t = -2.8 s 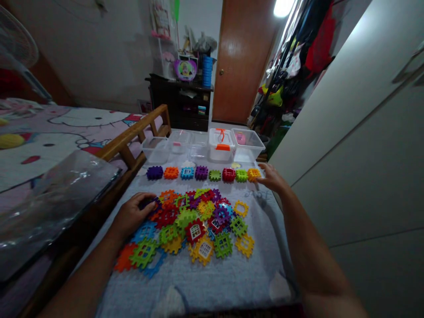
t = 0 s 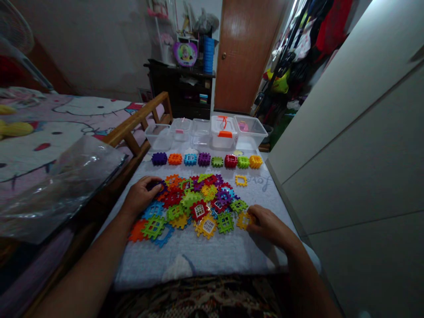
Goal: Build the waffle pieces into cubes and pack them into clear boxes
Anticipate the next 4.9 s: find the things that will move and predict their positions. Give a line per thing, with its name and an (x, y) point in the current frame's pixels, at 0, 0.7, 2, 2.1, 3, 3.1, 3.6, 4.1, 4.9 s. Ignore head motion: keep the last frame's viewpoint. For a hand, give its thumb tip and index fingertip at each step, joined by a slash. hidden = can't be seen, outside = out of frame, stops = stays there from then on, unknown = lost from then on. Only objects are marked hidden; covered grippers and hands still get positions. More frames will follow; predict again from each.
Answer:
yellow open-frame waffle piece: (241, 181) (241, 181) (241, 181) (241, 181) (239, 181) (240, 181) (249, 170) (255, 161) (256, 159)
yellow open-frame waffle piece: (244, 220) (243, 190) (241, 180) (241, 180) (240, 180) (240, 180) (249, 170) (255, 159) (256, 157)
right hand: (251, 225)/(250, 222) (251, 200)/(245, 194) (241, 186)/(241, 175) (241, 185)/(240, 177) (241, 186)/(241, 178) (241, 186)/(241, 178) (248, 176)/(248, 166) (259, 163)/(256, 155) (259, 162)/(257, 149)

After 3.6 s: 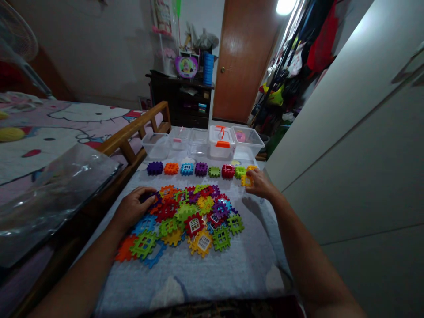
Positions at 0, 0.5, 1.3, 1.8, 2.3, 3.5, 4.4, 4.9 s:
yellow open-frame waffle piece: (246, 182) (253, 172) (253, 170) (253, 170) (253, 170) (253, 170) hidden hidden
yellow open-frame waffle piece: (246, 181) (253, 170) stops
purple lattice waffle piece: hidden hidden hidden hidden (216, 192) hidden (236, 192) (239, 195)
left hand: (157, 197)/(156, 193) (157, 197)/(156, 193) (156, 197)/(156, 193) (156, 197)/(156, 193) (157, 197)/(156, 193) (190, 200)/(194, 195) (210, 197)/(213, 190) (210, 199)/(216, 187)
right hand: (245, 188)/(245, 177) (256, 174)/(253, 165) (256, 173)/(254, 159) (226, 202)/(225, 192) (226, 199)/(223, 192) (221, 195)/(217, 195) (241, 190)/(238, 186) (242, 205)/(241, 205)

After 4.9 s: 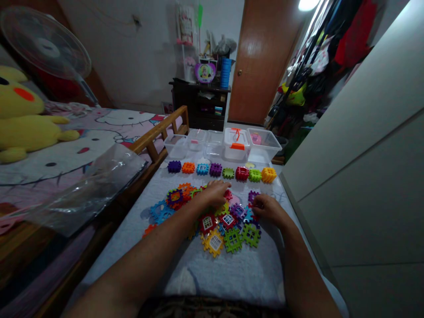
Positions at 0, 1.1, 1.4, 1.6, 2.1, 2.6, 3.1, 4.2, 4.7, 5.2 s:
red waffle piece: (228, 195) (228, 195) (230, 193) (233, 193) (237, 195) (235, 195) (235, 196) (234, 196) (234, 195) (243, 171)
left hand: (223, 199)/(230, 188) (226, 203)/(229, 187) (228, 200)/(233, 185) (232, 199)/(237, 187) (235, 202)/(239, 194) (230, 199)/(237, 179) (179, 186)/(176, 180) (173, 186)/(173, 185) stops
right hand: (255, 208)/(255, 208) (242, 200)/(243, 201) (242, 201)/(241, 189) (240, 202)/(240, 185) (251, 200)/(247, 183) (238, 202)/(238, 186) (238, 201)/(238, 187) (234, 202)/(235, 194) (235, 199)/(236, 190) (244, 173)/(244, 166)

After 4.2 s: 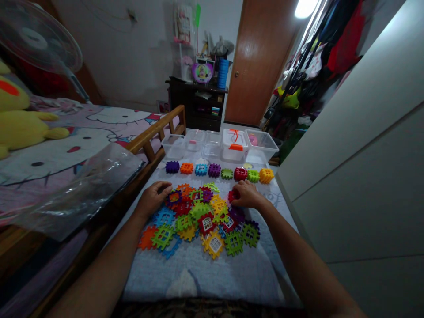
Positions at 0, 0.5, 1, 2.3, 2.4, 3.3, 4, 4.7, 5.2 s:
purple lattice waffle piece: hidden hidden (253, 196) (252, 195) (252, 195) (250, 193) (243, 200) (238, 198) (235, 198)
red waffle piece: (233, 196) (233, 195) (241, 172) stops
left hand: (172, 187)/(171, 186) (172, 188)/(171, 186) (172, 188)/(171, 187) (174, 191)/(173, 189) (175, 191)/(174, 189) (175, 192)/(174, 189) (185, 191)/(183, 184) (209, 203)/(212, 198) (212, 203)/(214, 196)
right hand: (233, 202)/(234, 194) (234, 200)/(235, 191) (242, 174)/(243, 167) (258, 196)/(252, 190) (260, 195)/(254, 189) (254, 191)/(249, 195) (243, 205)/(242, 192) (239, 204)/(238, 192) (238, 204)/(237, 191)

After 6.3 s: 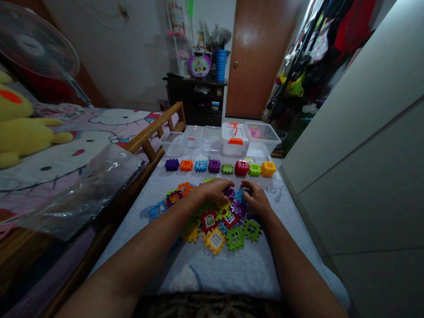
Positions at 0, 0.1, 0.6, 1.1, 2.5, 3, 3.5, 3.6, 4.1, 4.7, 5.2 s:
purple waffle piece: (229, 192) (230, 192) (230, 191) (228, 185) (217, 163) stops
left hand: (226, 201)/(236, 187) (225, 200)/(235, 187) (226, 201)/(230, 197) (225, 191)/(231, 181) (213, 170)/(221, 158) (214, 169)/(220, 154) (189, 182)/(192, 179) (184, 187)/(185, 183) (179, 194)/(186, 185) (179, 200)/(181, 193) (179, 191)/(183, 189)

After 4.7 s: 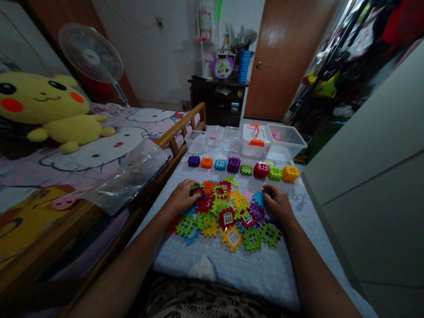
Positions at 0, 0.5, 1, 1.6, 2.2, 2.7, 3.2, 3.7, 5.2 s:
dark violet open-frame waffle piece: (197, 192) (199, 187) (233, 195) (236, 202) stops
orange waffle piece: hidden hidden (197, 193) (203, 189) (204, 188) (214, 183) (220, 188) stops
left hand: (200, 194)/(201, 188) (201, 186)/(204, 184) (231, 197)/(235, 197) (201, 191)/(204, 182) (206, 192)/(208, 182) (210, 180)/(214, 180) (203, 194)/(207, 185) (198, 195)/(202, 194) (203, 196)/(206, 183)

